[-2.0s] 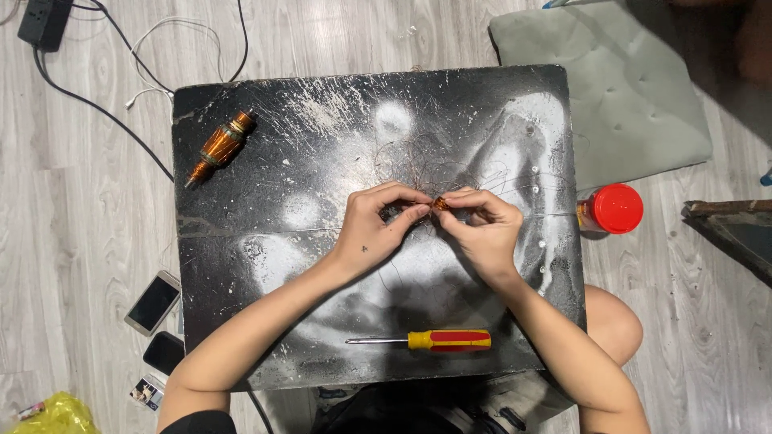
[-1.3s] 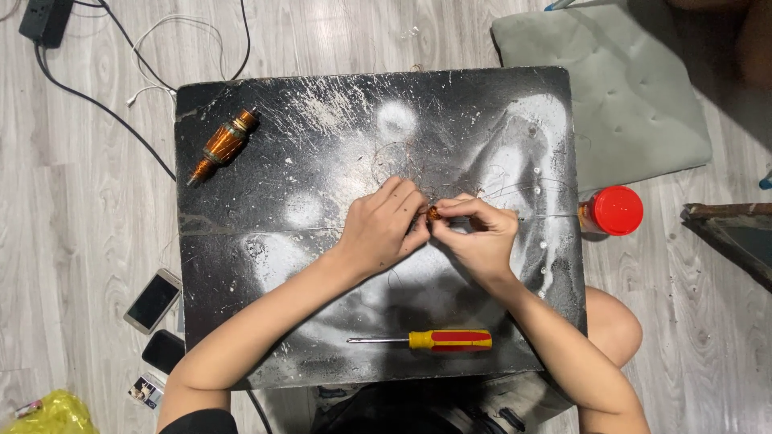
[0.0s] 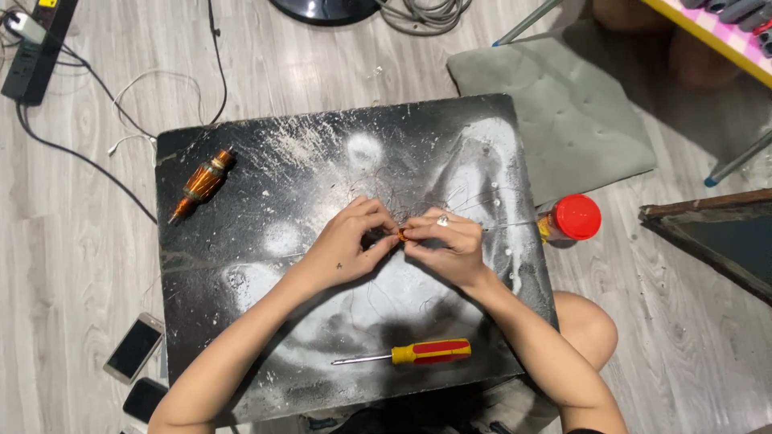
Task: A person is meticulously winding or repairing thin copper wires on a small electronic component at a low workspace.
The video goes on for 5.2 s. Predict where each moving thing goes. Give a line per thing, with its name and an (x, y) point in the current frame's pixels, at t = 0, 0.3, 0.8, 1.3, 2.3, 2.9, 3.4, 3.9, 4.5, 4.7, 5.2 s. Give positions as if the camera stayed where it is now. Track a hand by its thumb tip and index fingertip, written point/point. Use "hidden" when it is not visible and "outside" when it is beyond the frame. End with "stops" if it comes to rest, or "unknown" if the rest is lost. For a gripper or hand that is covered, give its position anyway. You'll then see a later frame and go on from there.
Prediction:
small copper wire coil: (403, 234) (404, 238) (404, 226) (395, 230) (394, 230) (405, 218) (401, 221) (406, 222) (401, 226) (404, 229) (393, 237)
left hand: (394, 237)/(394, 239) (397, 242)/(398, 243) (392, 220)/(395, 219) (391, 215)/(394, 215) (388, 223)/(393, 222) (402, 228)/(406, 225) (392, 221)/(392, 221) (399, 240)/(405, 236) (399, 242)/(401, 239) (398, 238)/(406, 232) (397, 244)/(403, 226)
right hand: (396, 235)/(404, 239) (398, 238)/(408, 241) (403, 226)/(407, 228) (397, 228)/(393, 227) (396, 236)/(395, 233) (401, 227)/(403, 226) (401, 225)/(404, 227) (406, 227)/(405, 230) (398, 231)/(396, 233) (399, 232)/(400, 237) (397, 240)/(397, 241)

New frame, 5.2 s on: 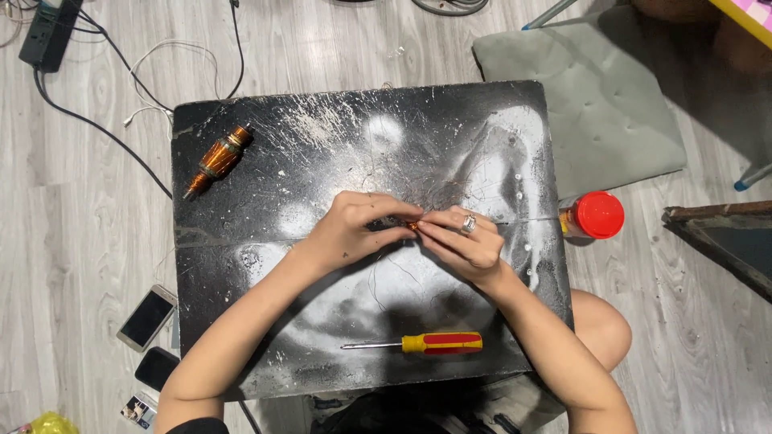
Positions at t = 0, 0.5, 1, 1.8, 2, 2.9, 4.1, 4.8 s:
small copper wire coil: (413, 225) (409, 221) (392, 187) (403, 202) (405, 204) (408, 208) (400, 198) (417, 215)
left hand: (415, 232)/(423, 214) (415, 229)/(421, 215) (394, 192)/(391, 179) (402, 204)/(402, 191) (405, 207)/(405, 194) (409, 211)/(408, 199) (403, 197)/(406, 186) (419, 218)/(419, 212)
right hand: (416, 228)/(417, 230) (418, 225)/(414, 225) (421, 218)/(417, 224) (412, 221)/(426, 200) (414, 218)/(419, 201) (414, 225)/(427, 193) (417, 219)/(418, 208) (432, 206)/(434, 204)

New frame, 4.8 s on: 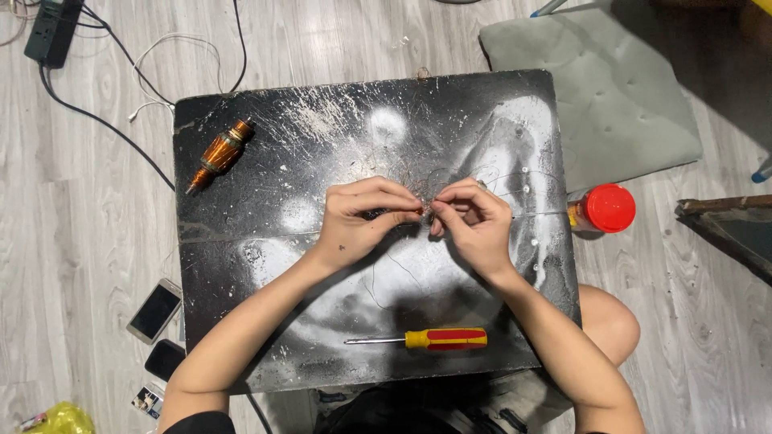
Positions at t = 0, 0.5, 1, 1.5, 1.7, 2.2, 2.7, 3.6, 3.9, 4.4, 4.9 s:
small copper wire coil: (419, 211) (424, 211) (417, 211) (416, 210) (414, 209) (413, 209) (417, 220) (398, 202) (400, 200) (403, 196) (426, 229)
left hand: (421, 214)/(421, 207) (423, 212)/(424, 212) (423, 215)/(423, 206) (422, 213)/(421, 207) (421, 215)/(420, 203) (420, 214)/(424, 204) (424, 230)/(433, 210) (405, 210)/(409, 193) (404, 206)/(406, 193) (411, 204)/(412, 185) (429, 231)/(428, 231)
right hand: (435, 200)/(437, 199) (432, 205)/(432, 202) (428, 208)/(428, 209) (432, 206)/(434, 204) (436, 203)/(432, 204) (437, 199)/(439, 200) (439, 201)/(439, 204) (456, 187)/(457, 188) (456, 187)/(454, 189) (445, 204)/(434, 201) (443, 200)/(439, 196)

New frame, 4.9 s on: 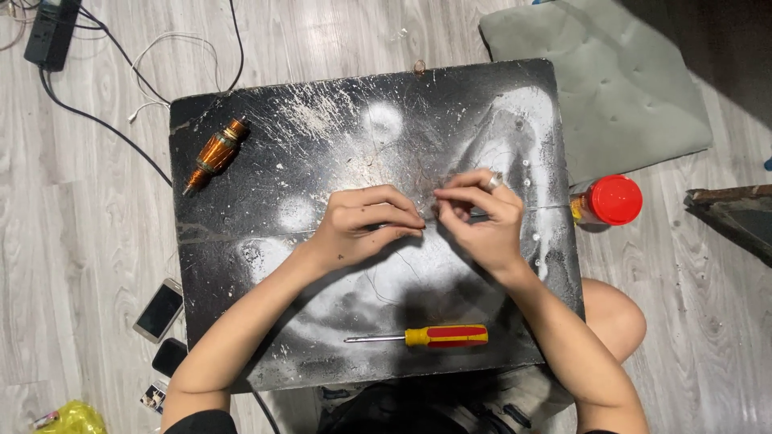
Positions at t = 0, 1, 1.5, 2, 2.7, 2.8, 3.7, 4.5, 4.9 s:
small copper wire coil: (421, 228) (411, 208) (413, 208) (408, 202) (423, 218) (426, 218) (417, 207) (434, 195) (442, 189)
left hand: (424, 230)/(423, 230) (415, 218)/(416, 190) (415, 217)/(417, 196) (411, 210)/(415, 184) (426, 232)/(426, 205) (431, 231)/(428, 203) (402, 214)/(413, 206) (410, 233)/(427, 222) (420, 217)/(421, 200)
right hand: (439, 198)/(435, 193) (421, 209)/(419, 209) (423, 206)/(419, 208) (420, 205)/(419, 196) (432, 199)/(431, 200) (432, 198)/(432, 201) (423, 214)/(416, 198) (426, 217)/(420, 207) (443, 195)/(436, 187)

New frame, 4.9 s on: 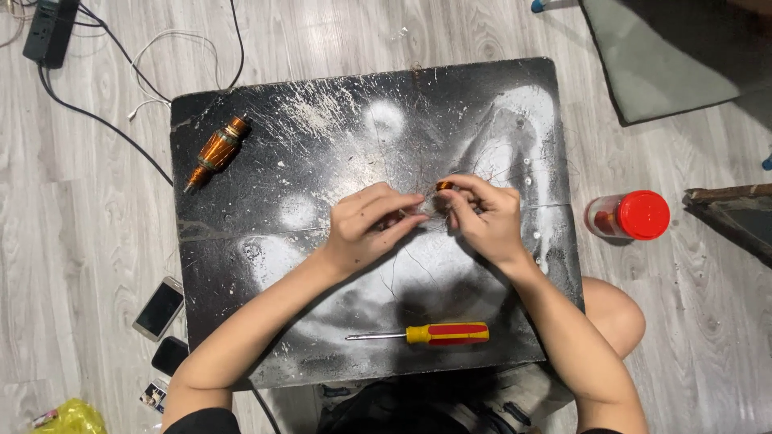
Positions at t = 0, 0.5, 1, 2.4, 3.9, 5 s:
small copper wire coil: (444, 186) (439, 196) (429, 201) (399, 178) (394, 183) (251, 207)
left hand: (423, 214)/(424, 196) (417, 209)/(417, 204) (404, 193)/(424, 201) (399, 190)/(397, 180) (398, 190)/(395, 179) (265, 216)/(243, 197)
right hand: (445, 192)/(439, 184) (440, 198)/(434, 191) (433, 203)/(429, 194) (433, 209)/(437, 203) (427, 203)/(430, 194) (458, 169)/(456, 152)

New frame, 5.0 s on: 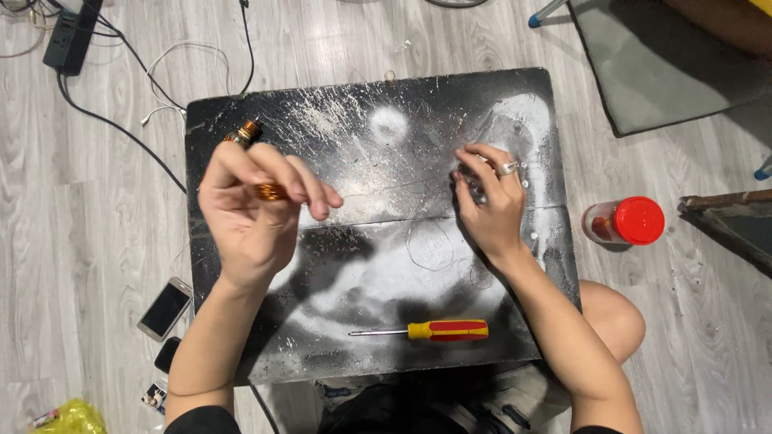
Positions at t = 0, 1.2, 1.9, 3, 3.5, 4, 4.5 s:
small copper wire coil: (270, 192) (405, 191) (411, 193) (416, 204) (425, 207) (419, 211) (422, 203)
left hand: (283, 200)/(262, 182) (408, 200)/(405, 183) (417, 201)/(412, 190) (420, 212)/(417, 197) (424, 211)/(425, 201) (424, 217)/(427, 203) (430, 216)/(421, 201)
right hand: (458, 170)/(456, 153) (426, 214)/(424, 216) (419, 219)/(416, 215) (424, 208)/(421, 209) (432, 206)/(430, 204) (427, 211)/(423, 213) (428, 206)/(424, 201)

